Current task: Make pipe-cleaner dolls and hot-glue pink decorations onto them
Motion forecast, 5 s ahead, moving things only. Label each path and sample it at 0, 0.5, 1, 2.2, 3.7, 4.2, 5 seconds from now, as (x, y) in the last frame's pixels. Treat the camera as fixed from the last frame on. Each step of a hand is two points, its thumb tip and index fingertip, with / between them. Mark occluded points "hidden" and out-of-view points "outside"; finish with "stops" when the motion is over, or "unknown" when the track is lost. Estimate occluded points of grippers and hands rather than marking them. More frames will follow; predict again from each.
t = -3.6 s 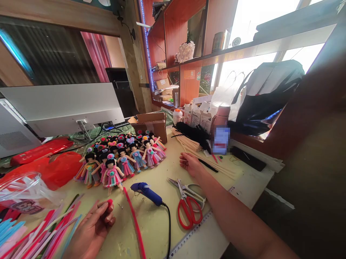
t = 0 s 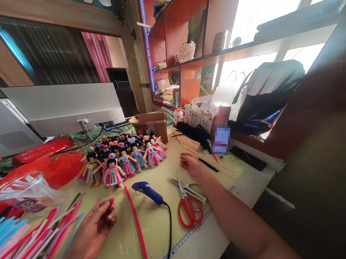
small red pipe-cleaner coil: (112, 201) (112, 201) (112, 201) (114, 203) (118, 204) stops
left hand: (110, 204)/(108, 203) (110, 203)/(108, 203) (110, 204)/(107, 202) (114, 206)/(113, 205) (120, 208)/(115, 204) (120, 207)/(119, 203) (117, 207)/(117, 207)
right hand: (181, 158)/(181, 155) (181, 158)/(181, 155) (181, 158)/(181, 155) (147, 179)/(150, 177) (120, 204)/(119, 205) (123, 206)/(124, 208) (120, 206)/(124, 208)

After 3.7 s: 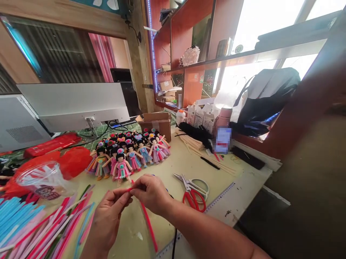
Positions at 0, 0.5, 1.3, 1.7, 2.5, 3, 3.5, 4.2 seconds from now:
red-handled scissors: (191, 196) (191, 196) (191, 196) (191, 196) (191, 196) (191, 196) (185, 200) (186, 200)
left hand: (134, 193)/(128, 192) (133, 193)/(130, 191) (131, 193)/(129, 194) (131, 194)/(129, 195) (127, 192)/(125, 193) (131, 192)/(125, 192) stops
right hand: (131, 193)/(131, 193) (134, 194)/(135, 195) (132, 193)/(135, 196) (132, 189)/(135, 197) (183, 169)/(184, 171) (200, 187)/(196, 182) (189, 191)/(186, 189) (229, 133)/(231, 134)

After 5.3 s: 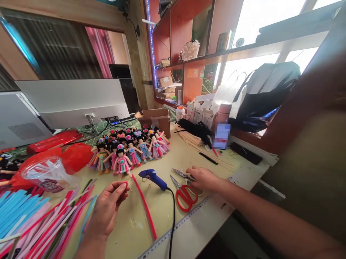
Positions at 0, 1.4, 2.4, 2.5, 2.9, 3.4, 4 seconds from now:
small red pipe-cleaner coil: (126, 184) (128, 188) (131, 189) (131, 188) (127, 186) (128, 186) (126, 197)
white-handled scissors: (189, 178) (145, 207) (147, 205) (147, 205) (152, 200) (191, 174) (194, 175)
left hand: (129, 186)/(124, 185) (126, 189)/(125, 189) (128, 190)/(127, 190) (129, 190)/(127, 191) (125, 188)/(123, 190) (127, 187)/(127, 187) (122, 200)/(124, 204)
right hand: (193, 184)/(187, 177) (144, 227)/(142, 203) (141, 217)/(140, 208) (141, 216)/(140, 210) (146, 211)/(144, 205) (191, 182)/(192, 176) (193, 175)/(193, 172)

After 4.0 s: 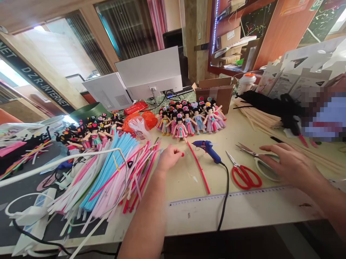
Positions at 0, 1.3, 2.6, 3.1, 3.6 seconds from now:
long red pipe cleaner: (200, 166) (200, 166) (253, 134) (270, 144) (262, 147)
blue hot glue gun: (208, 149) (215, 141) stops
left hand: (181, 154)/(182, 158) (180, 156)/(181, 153) (213, 136)/(207, 141) (219, 65)/(213, 73) (225, 71)/(219, 73)
right hand: (260, 154)/(258, 152) (202, 159)/(205, 162) (244, 134)/(244, 142) (267, 148)/(262, 160) (256, 155)/(259, 160)

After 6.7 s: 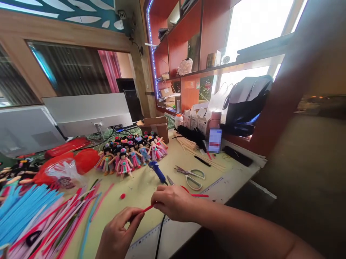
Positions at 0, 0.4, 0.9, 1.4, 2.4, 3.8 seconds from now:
long red pipe cleaner: (176, 199) (169, 195) (176, 199) (173, 199) (167, 207) (172, 212)
left hand: (145, 211)/(144, 215) (130, 211)/(133, 213) (145, 230)/(148, 233) (144, 222)/(142, 233) (141, 204)/(143, 206) (149, 207)/(147, 214)
right hand: (154, 206)/(153, 206) (155, 199)/(155, 203) (152, 214)/(153, 219) (153, 214)/(155, 216) (147, 213)/(144, 216) (156, 212)/(157, 217)

